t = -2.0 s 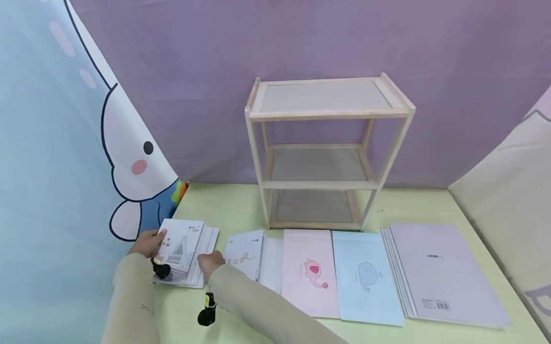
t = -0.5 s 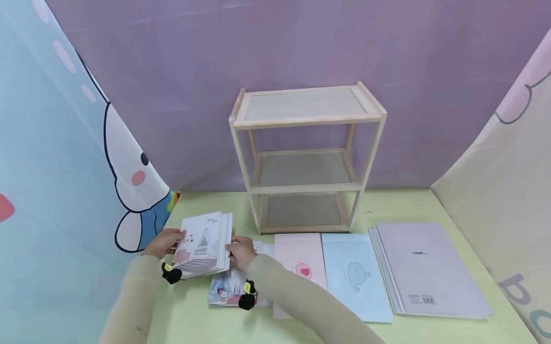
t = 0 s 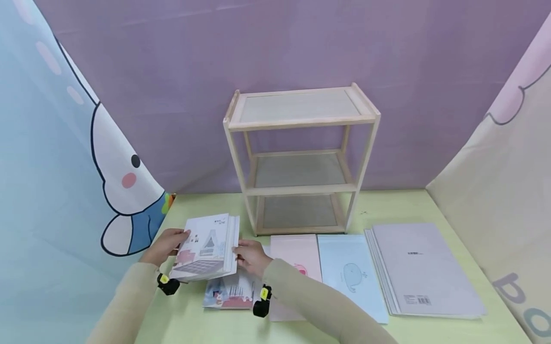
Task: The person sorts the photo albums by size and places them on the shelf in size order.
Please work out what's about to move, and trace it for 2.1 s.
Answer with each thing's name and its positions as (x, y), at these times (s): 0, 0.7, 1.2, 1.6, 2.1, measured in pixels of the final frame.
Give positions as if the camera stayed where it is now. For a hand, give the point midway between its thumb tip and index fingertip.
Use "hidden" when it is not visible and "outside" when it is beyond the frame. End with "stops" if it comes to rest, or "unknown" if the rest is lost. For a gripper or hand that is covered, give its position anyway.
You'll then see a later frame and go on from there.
stack of small albums with gray tent and rug cover: (207, 247) (216, 247) (234, 248) (249, 244) (263, 239)
left hand: (188, 234) (197, 230) (207, 230) (217, 228) (227, 227)
right hand: (233, 245) (242, 248) (261, 249) (277, 246) (295, 240)

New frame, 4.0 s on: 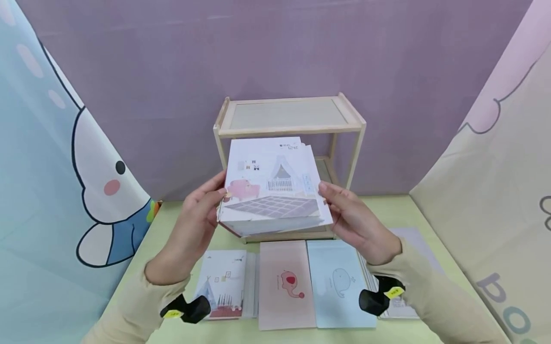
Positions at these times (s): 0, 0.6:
stack of small albums with gray tent and rug cover: (271, 185) (266, 160)
left hand: (224, 179) (216, 150)
right hand: (313, 184) (311, 158)

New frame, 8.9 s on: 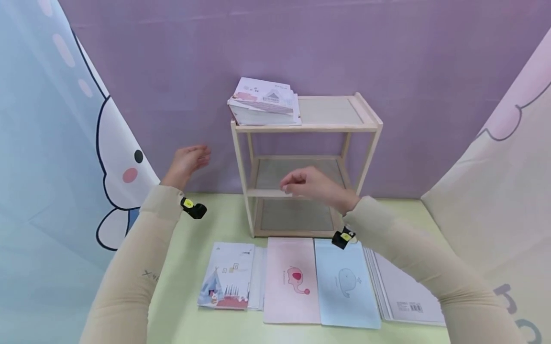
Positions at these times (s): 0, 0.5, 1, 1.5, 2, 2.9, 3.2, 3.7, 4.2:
left hand: (203, 147) (201, 168) (209, 190) (210, 214) (210, 232) (215, 245) (212, 245) stops
right hand: (280, 188) (267, 216) (263, 232) (256, 249) (253, 260) (249, 263) (247, 262) (246, 260) (251, 255)

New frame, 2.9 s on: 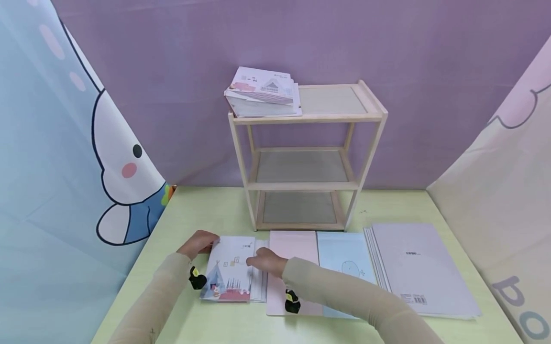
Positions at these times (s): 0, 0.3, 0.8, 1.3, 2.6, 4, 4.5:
stack of small albums with blue teepee cover: (233, 269) (232, 268) (229, 266) (230, 266) (230, 264) (231, 257) (244, 254)
right hand: (251, 258) (249, 257) (248, 255) (253, 250) (259, 248) (260, 244) (276, 244)

